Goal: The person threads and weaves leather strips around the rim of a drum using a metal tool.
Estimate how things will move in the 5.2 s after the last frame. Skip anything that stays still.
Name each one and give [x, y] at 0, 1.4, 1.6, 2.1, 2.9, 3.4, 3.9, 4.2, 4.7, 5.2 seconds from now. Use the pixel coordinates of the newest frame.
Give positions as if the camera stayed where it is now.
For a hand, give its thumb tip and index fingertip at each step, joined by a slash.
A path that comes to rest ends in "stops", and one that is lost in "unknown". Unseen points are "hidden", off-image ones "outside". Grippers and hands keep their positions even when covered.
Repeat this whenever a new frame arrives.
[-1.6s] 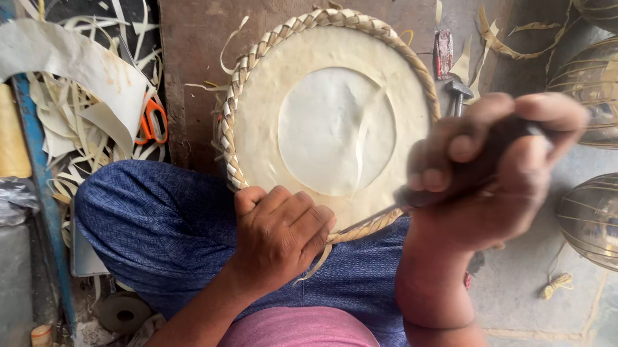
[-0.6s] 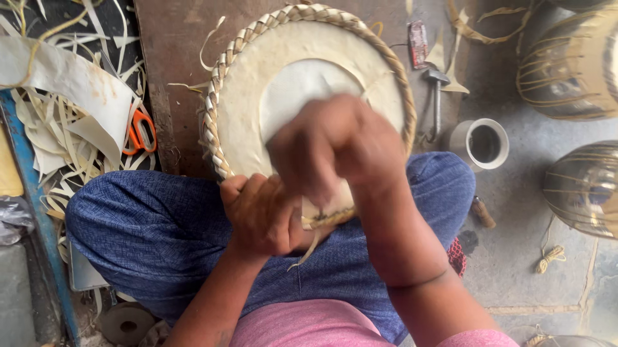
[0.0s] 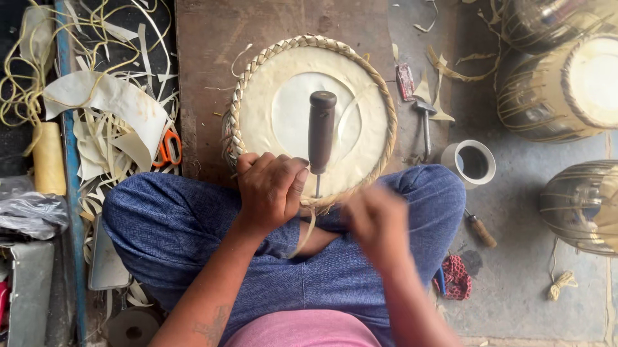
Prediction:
tabla drum with braided rim: [313, 122] [312, 124] [312, 124] [312, 124] [312, 124] [309, 137] [321, 136] [323, 131] [334, 126] [333, 114]
awl with dark wooden handle: [321, 140] [321, 140] [321, 140] [321, 140] [312, 127] [333, 151] [339, 196] [342, 220] [347, 258] [347, 258]
long cream leather strip: [306, 234] [295, 238] [293, 236] [289, 231] [295, 228] [298, 241] [326, 222] [346, 208] [386, 180] [366, 201]
left hand: [305, 168]/[305, 165] [299, 236]/[305, 229] [304, 242]/[307, 229] [292, 219]/[294, 215] [297, 221]/[294, 218] [304, 222]/[303, 204] [320, 217]/[309, 205] [314, 214]/[323, 208] [329, 220]/[333, 206] [338, 212]/[331, 207]
right hand: [341, 195]/[348, 204] [318, 257]/[319, 250] [318, 243]/[323, 239] [343, 229]/[341, 220] [298, 119]/[307, 89] [314, 161]/[357, 118] [354, 293]/[335, 272] [332, 281]/[323, 266] [375, 194]/[374, 188] [345, 183]/[351, 182]

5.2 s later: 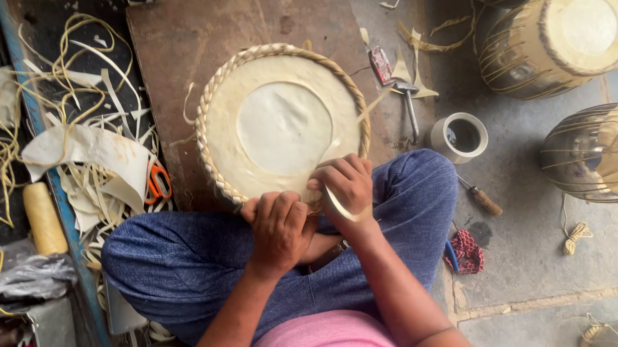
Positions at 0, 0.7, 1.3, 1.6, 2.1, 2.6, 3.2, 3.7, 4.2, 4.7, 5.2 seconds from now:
tabla drum with braided rim: [282, 128] [287, 142] [281, 134] [281, 130] [277, 130] [272, 131] [271, 133] [272, 132] [284, 137] [279, 144] [279, 144]
awl with dark wooden handle: [326, 257] [327, 269] [390, 176] [376, 173] [368, 202] [391, 247] [383, 246] [368, 250] [350, 255] [349, 267] [349, 267]
long cream leather strip: [336, 200] [332, 129] [332, 129] [332, 129] [332, 129] [332, 129] [332, 129] [332, 129] [332, 129] [301, 179] [332, 230]
left hand: [313, 217]/[304, 215] [317, 225]/[311, 204] [320, 219]/[310, 203] [322, 216]/[312, 201] [321, 212]/[310, 200] [315, 208]/[308, 206] [314, 207]/[307, 207] [315, 208]/[307, 207] [318, 210]/[312, 202] [314, 181]/[308, 177] [317, 218]/[321, 211]
right hand: [313, 188]/[317, 186] [330, 282]/[327, 259] [416, 179]/[431, 150] [401, 182]/[412, 150] [377, 228]/[381, 218] [398, 270]/[387, 231] [390, 256]/[377, 226] [369, 269]/[368, 235] [367, 249]/[340, 230] [356, 243]/[349, 220] [351, 250]/[345, 249]

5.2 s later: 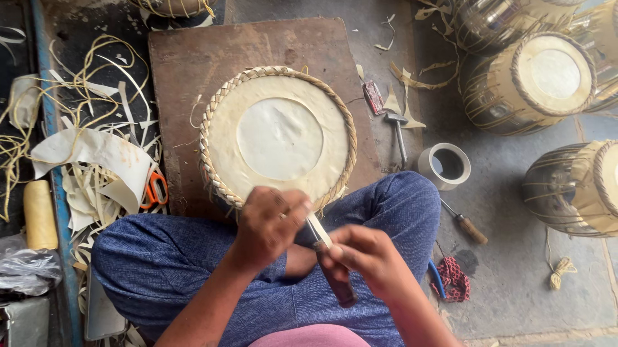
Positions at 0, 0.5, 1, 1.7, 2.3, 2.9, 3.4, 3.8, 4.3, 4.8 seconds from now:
tabla drum with braided rim: [277, 143] [277, 143] [271, 140] [269, 140] [268, 137] [265, 138] [271, 138] [266, 131] stops
awl with dark wooden handle: [332, 270] [332, 270] [321, 250] [319, 251] [354, 298] [291, 259] [291, 259] [291, 259] [323, 268] [425, 139]
long cream leather strip: [318, 229] [320, 211] [277, 180] [288, 187] [285, 182] [279, 196] [321, 274] [316, 237] [327, 223] [327, 223]
left hand: [304, 214]/[308, 207] [332, 246]/[322, 236] [283, 196]/[271, 196] [286, 194]/[281, 188] [289, 200]/[278, 193] [284, 205]/[277, 198] [279, 223]/[278, 210] [282, 219]/[278, 207] [286, 219]/[282, 208] [294, 219]/[285, 201]
right hand: [334, 250]/[329, 250] [330, 249]/[333, 238] [311, 265]/[313, 233] [311, 264]/[309, 235] [367, 303]/[357, 293] [294, 219]/[295, 229] [309, 238]/[304, 234] [316, 236]/[313, 250] [332, 284]/[323, 263] [473, 136]/[456, 103]

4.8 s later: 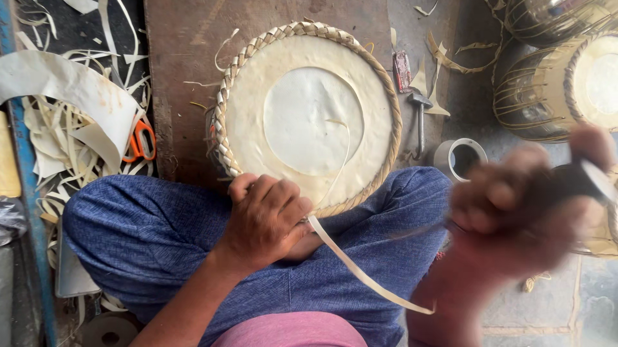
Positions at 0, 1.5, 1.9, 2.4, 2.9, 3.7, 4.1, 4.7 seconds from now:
tabla drum with braided rim: [308, 120] [291, 114] [286, 105] [298, 118] [311, 133] [333, 162] [333, 162] [326, 164]
awl with dark wooden handle: [526, 200] [411, 246] [396, 254] [342, 267] [334, 267] [343, 312] [343, 312] [330, 285]
thin cream leather strip: [345, 159] [345, 159] [345, 159] [345, 159] [345, 159] [347, 247] [339, 236] [320, 200]
left hand: [314, 228]/[309, 208] [320, 223]/[316, 206] [322, 222]/[317, 201] [328, 232]/[325, 208] [340, 199]/[328, 176] [329, 232]/[331, 224] [351, 259]/[348, 255] [314, 205]/[302, 206]
right hand: [595, 215]/[571, 156] [427, 280]/[396, 234] [402, 273]/[387, 235] [351, 270]/[343, 238] [340, 268]/[331, 229] [352, 271]/[339, 257] [357, 273]/[344, 238] [318, 278]/[321, 240]

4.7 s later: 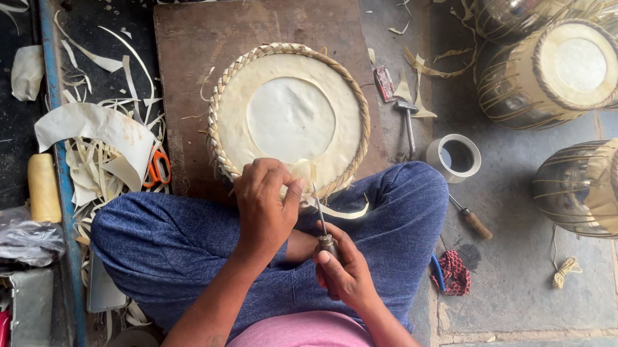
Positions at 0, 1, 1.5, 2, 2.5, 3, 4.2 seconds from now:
tabla drum with braided rim: [289, 123] [284, 121] [284, 120] [284, 119] [288, 118] [287, 128] [277, 111]
awl with dark wooden handle: [329, 253] [326, 251] [327, 251] [328, 251] [328, 249] [357, 257] [288, 253]
long cream leather strip: [346, 214] [346, 214] [346, 214] [346, 214] [346, 214] [346, 214] [286, 217]
thin cream leather strip: [303, 172] [306, 168] [306, 168] [306, 167] [310, 170] [316, 188] [282, 193]
left hand: [302, 181]/[291, 182] [308, 181]/[300, 180] [307, 178]/[297, 182] [308, 177]/[299, 180] [316, 183]/[305, 184] [318, 205]/[314, 203] [286, 198]/[277, 191]
right hand: [320, 254]/[320, 222] [321, 251]/[318, 222] [324, 251]/[317, 222] [324, 252]/[317, 223] [324, 251]/[316, 224] [353, 265]/[349, 240] [289, 224]/[289, 236]

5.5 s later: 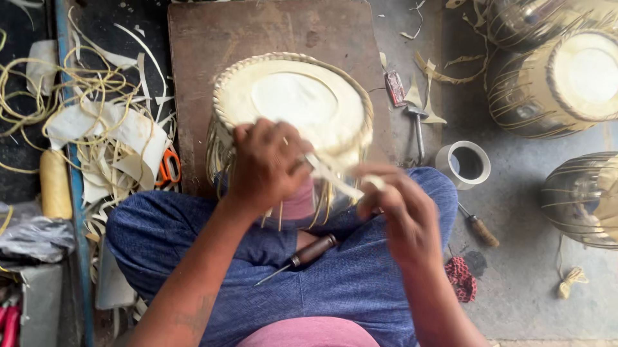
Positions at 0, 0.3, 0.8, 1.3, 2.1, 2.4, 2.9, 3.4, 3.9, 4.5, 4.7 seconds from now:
tabla drum with braided rim: [291, 130] [290, 121] [293, 128] [296, 122] [294, 108] [302, 96] [312, 88] [312, 85] [306, 86] [298, 121] [307, 138]
awl with dark wooden handle: [307, 254] [309, 257] [365, 213] [362, 184] [357, 192] [369, 177] [378, 180] [349, 174] [352, 150] [349, 202] [334, 241]
long cream leather strip: [340, 183] [310, 26] [306, 12] [311, 8] outside outside outside outside outside [353, 202] [298, 257]
thin cream leather strip: [328, 169] [317, 128] [298, 64] [316, 60] [328, 59] [326, 39] [335, 41] [330, 38] [320, 53] [321, 109] [321, 109]
left hand: [312, 165]/[308, 151] [316, 104]/[291, 107] [310, 83]/[287, 97] [328, 92]/[305, 100] [318, 98]/[311, 102] [319, 91]/[310, 93] [321, 92]/[311, 97] [315, 83]/[303, 89] [307, 93]/[300, 95] [308, 162]/[312, 154] [321, 186]/[329, 181]
right hand: [387, 190]/[368, 193] [324, 272]/[316, 246] [363, 234]/[364, 196] [366, 198]/[367, 164] [364, 196]/[353, 170] [380, 193]/[368, 168] [369, 207]/[370, 162] [357, 185]/[340, 159] [334, 172]/[349, 133] [347, 224]/[352, 191] [316, 206]/[310, 213]

